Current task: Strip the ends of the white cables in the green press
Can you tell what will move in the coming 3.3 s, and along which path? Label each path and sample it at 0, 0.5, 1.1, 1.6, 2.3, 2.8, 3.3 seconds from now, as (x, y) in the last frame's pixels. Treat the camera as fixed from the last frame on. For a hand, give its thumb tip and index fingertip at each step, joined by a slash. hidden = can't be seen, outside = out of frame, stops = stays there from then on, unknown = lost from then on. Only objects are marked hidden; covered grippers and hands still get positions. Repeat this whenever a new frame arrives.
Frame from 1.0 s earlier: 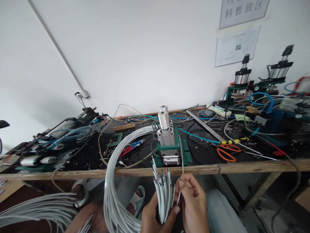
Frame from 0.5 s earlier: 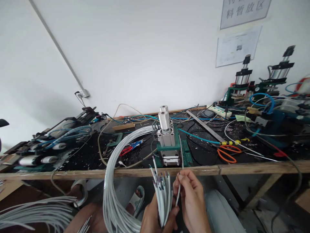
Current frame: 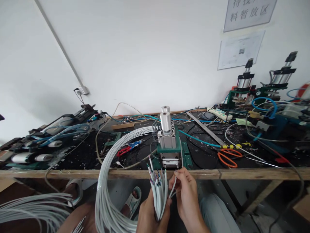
coiled bundle of white cables: (103, 195) (104, 195) (104, 193) (103, 198) (103, 202) stops
single white cable: (173, 188) (175, 189) (172, 176) (172, 173) (170, 170) stops
left hand: (168, 198)/(168, 186) (168, 201)/(170, 185) (168, 184)/(168, 175) (168, 182)/(167, 183) (165, 178)/(164, 180) stops
right hand: (176, 170)/(178, 179) (178, 173)/(180, 182) (174, 163)/(174, 173) (198, 166)/(198, 171) (223, 149)/(223, 149) (223, 151)/(223, 150) (222, 151)/(222, 150)

